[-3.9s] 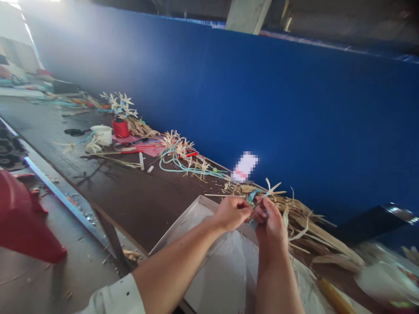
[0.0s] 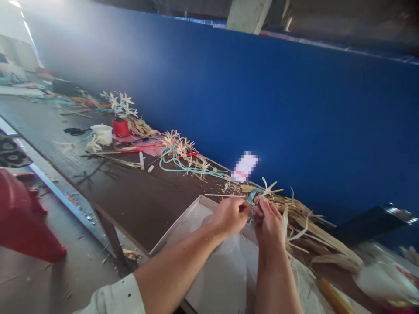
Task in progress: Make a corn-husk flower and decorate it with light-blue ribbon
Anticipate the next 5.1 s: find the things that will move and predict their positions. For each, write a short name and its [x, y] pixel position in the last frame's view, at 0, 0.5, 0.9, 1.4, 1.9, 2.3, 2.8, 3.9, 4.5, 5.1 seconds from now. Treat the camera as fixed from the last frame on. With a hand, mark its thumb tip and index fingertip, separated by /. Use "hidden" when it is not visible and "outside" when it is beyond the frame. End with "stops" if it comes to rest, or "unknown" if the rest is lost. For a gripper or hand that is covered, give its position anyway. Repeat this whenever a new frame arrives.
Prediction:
corn-husk flower on a thin stem: [266, 191] [264, 190] [263, 190] [262, 191] [263, 190] [258, 190] [256, 189] [251, 189] stops
left hand: [250, 208]/[250, 213] [249, 206]/[249, 211] [249, 206]/[248, 211] [248, 205]/[246, 211] [247, 200]/[245, 207] [251, 197]/[249, 205] [249, 199]/[248, 202] [245, 198]/[243, 201] [242, 197]/[241, 199] [241, 199]/[243, 201]
right hand: [261, 197]/[259, 198] [258, 197]/[256, 198] [257, 197]/[255, 198] [256, 197]/[254, 198] [258, 197]/[257, 198] [253, 197]/[252, 197] [252, 197]/[250, 197] [248, 198]/[248, 194] stops

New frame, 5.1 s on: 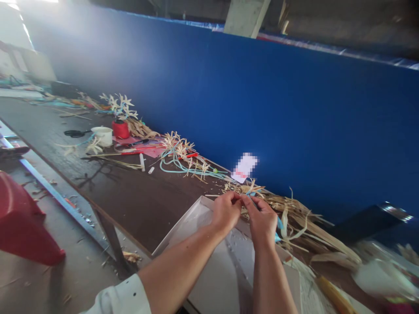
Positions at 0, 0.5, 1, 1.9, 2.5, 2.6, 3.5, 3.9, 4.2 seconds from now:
corn-husk flower on a thin stem: [251, 190] [259, 191] [257, 190] [260, 189] [260, 190] [259, 189] [263, 191] stops
left hand: [242, 199]/[243, 202] [250, 202]/[252, 204] [254, 203]/[251, 204] stops
right hand: [246, 196]/[247, 197] [254, 198]/[251, 198] [254, 199]/[251, 196] [256, 198]/[253, 195] [262, 200]/[258, 196] [261, 199]/[258, 197] [265, 201]/[261, 198] [261, 202]/[258, 197] [260, 201]/[256, 198]

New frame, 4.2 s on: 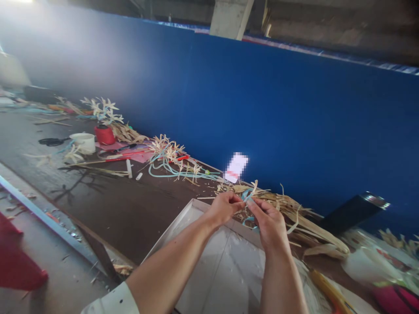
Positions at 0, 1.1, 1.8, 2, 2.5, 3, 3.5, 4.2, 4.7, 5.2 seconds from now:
left hand: [247, 203]/[241, 205] [246, 204]/[243, 206] [251, 203]/[250, 208] [251, 205]/[248, 208] [249, 202]/[242, 205] stops

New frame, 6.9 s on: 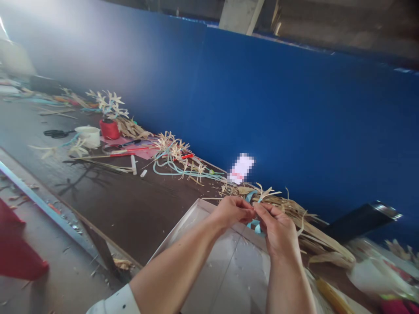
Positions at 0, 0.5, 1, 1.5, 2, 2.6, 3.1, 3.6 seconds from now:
left hand: [260, 212]/[253, 213] [258, 213]/[251, 212] [254, 210]/[249, 209] [260, 211]/[256, 212] [262, 208]/[256, 211] [255, 206]/[250, 207] [257, 208]/[253, 210] [261, 209]/[262, 210]

